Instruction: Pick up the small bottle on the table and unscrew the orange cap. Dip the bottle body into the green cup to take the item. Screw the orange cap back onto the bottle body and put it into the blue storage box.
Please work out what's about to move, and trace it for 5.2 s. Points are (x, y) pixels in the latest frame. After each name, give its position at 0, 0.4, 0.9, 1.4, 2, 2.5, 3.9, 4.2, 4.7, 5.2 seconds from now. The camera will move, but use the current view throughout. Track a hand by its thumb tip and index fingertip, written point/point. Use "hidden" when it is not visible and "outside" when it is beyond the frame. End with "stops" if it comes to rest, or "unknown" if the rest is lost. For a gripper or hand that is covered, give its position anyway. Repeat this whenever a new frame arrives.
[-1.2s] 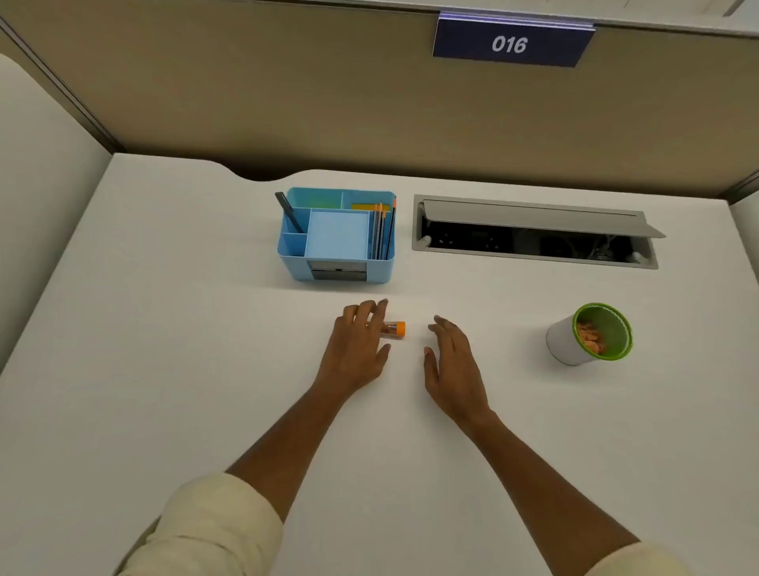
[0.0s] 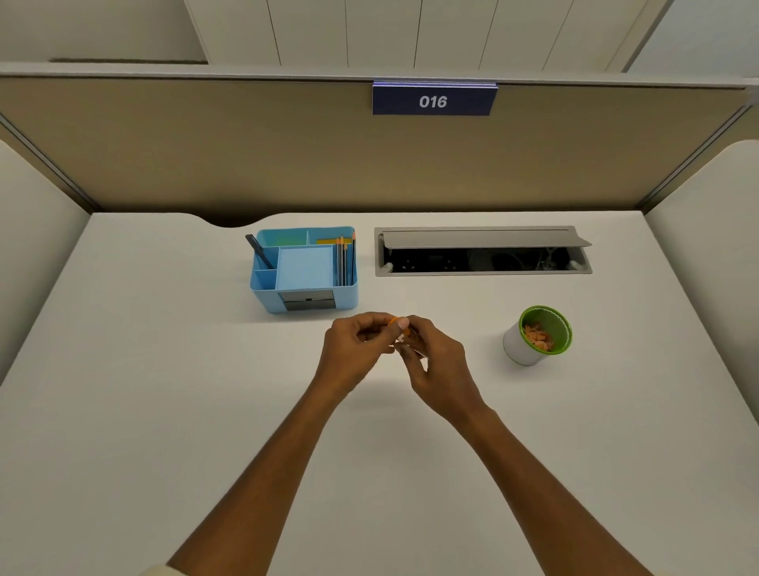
small clear bottle: (402, 337) (404, 348) (414, 360) (434, 341) (570, 322) (567, 332) (407, 328) (400, 330) (388, 336) (386, 338)
orange bottle cap: (395, 322) (398, 323) (402, 324) (407, 325) (414, 332) (414, 336) (373, 326) (373, 330) (362, 337) (360, 338)
left hand: (399, 320)/(398, 319) (400, 327)/(405, 331) (404, 326)/(409, 332) (402, 314)/(411, 325) (405, 329)/(415, 325) (404, 332)/(414, 328) (364, 321)/(369, 313) (366, 324)/(372, 315) (355, 324)/(364, 328) (355, 324)/(364, 333)
right hand: (402, 346)/(402, 321) (398, 351)/(394, 330) (397, 350)/(396, 327) (435, 343)/(434, 340) (564, 332)/(578, 315) (575, 341)/(578, 314) (416, 339)/(416, 316) (408, 341)/(407, 318) (391, 344)/(387, 320) (383, 345)/(379, 320)

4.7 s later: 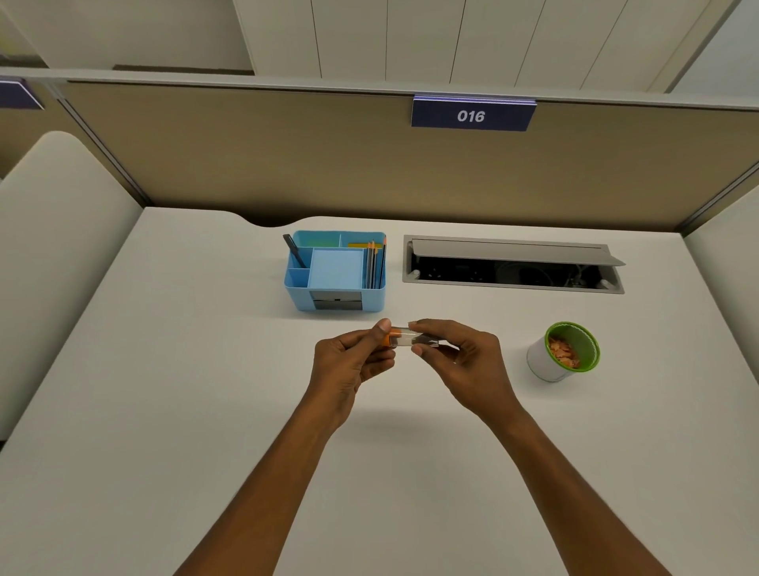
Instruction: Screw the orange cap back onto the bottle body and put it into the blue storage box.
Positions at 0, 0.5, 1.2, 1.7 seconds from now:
small clear bottle: (415, 338) (413, 340) (385, 287) (350, 263)
orange bottle cap: (390, 337) (388, 338) (362, 282) (329, 261)
left hand: (385, 324)/(392, 329) (385, 324)/(392, 334) (327, 301)/(343, 328) (360, 351)/(340, 325)
right hand: (418, 346)/(415, 322) (410, 346)/(408, 322) (393, 298)/(394, 279) (357, 271)/(360, 256)

